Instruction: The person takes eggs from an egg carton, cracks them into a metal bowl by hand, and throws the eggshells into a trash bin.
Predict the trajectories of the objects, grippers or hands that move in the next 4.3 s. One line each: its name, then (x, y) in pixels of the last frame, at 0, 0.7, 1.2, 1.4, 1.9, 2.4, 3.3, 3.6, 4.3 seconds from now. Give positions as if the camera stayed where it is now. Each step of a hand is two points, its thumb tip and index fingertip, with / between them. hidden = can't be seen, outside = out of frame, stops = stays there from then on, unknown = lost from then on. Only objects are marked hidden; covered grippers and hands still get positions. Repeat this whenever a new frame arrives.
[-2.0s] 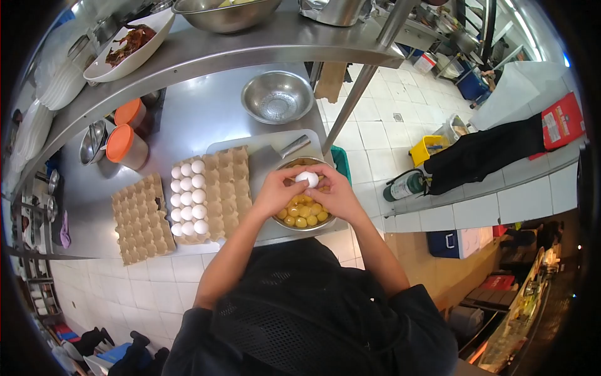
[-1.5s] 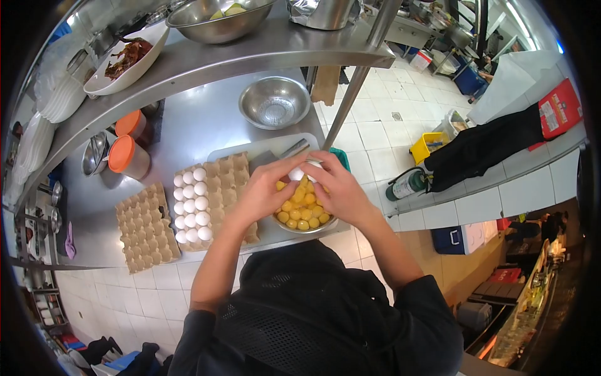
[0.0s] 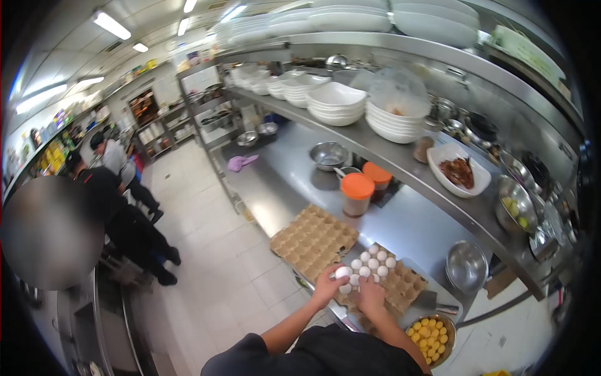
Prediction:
white egg: (343, 274) (455, 329) (449, 329) (447, 330) (501, 340) hidden hidden hidden hidden
white egg: hidden (465, 330) (453, 341) (450, 340) (496, 352) (456, 369) (451, 338) (445, 346) (478, 327)
left hand: (348, 276)/(346, 265) (446, 340)/(460, 323) (438, 332)/(450, 324) (431, 331)/(448, 324) (486, 343)/(502, 336) (464, 328)/(470, 321) (440, 330)/(447, 327) (439, 336)/(442, 338) (462, 332)/(485, 308)
right hand: (357, 293)/(363, 277) (452, 334)/(465, 325) (441, 334)/(449, 328) (440, 335)/(446, 329) (487, 345)/(494, 340) (446, 370)/(461, 362) (445, 338)/(454, 327) (438, 346)/(446, 335) (463, 338)/(470, 323)

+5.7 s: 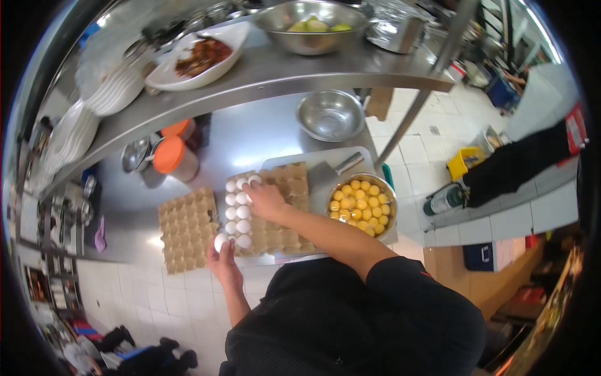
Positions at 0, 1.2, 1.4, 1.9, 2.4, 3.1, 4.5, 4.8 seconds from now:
white egg: (222, 243) (357, 202) (357, 199) (423, 179) hidden hidden hidden hidden
white egg: hidden (374, 206) (373, 203) (434, 189) (424, 207) (365, 195) hidden hidden
left hand: (225, 241)/(218, 233) (354, 204)/(361, 190) (351, 203)/(359, 189) (416, 188)/(434, 162) (383, 167)/(380, 156) (366, 200)/(366, 183) (332, 188)/(329, 172) (215, 223)/(212, 219)
right hand: (256, 201)/(250, 187) (360, 205)/(362, 193) (362, 203)/(361, 192) (419, 185)/(424, 167) (418, 210)/(426, 193) (372, 189)/(369, 182) (406, 239)/(413, 226) (415, 194)/(417, 187)

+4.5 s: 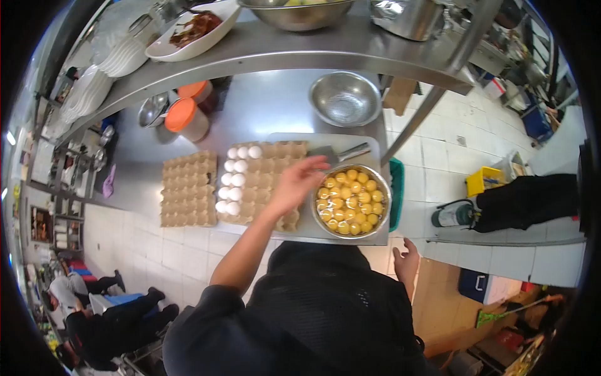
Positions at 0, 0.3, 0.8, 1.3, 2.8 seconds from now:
cardboard tray with eggs: (260, 183) (260, 183) (252, 187) (264, 184) (171, 186)
empty cardboard egg tray: (189, 189) (189, 189) (191, 191) (181, 193) (199, 154)
left hand: (320, 173)/(322, 157) (205, 186)/(205, 182) (184, 216)/(186, 223) (228, 168)/(223, 170) (146, 161)/(148, 154)
right hand: (396, 245)/(407, 234) (412, 201)/(416, 194) (279, 206)/(294, 175) (295, 199)/(303, 183) (176, 211)/(184, 201)

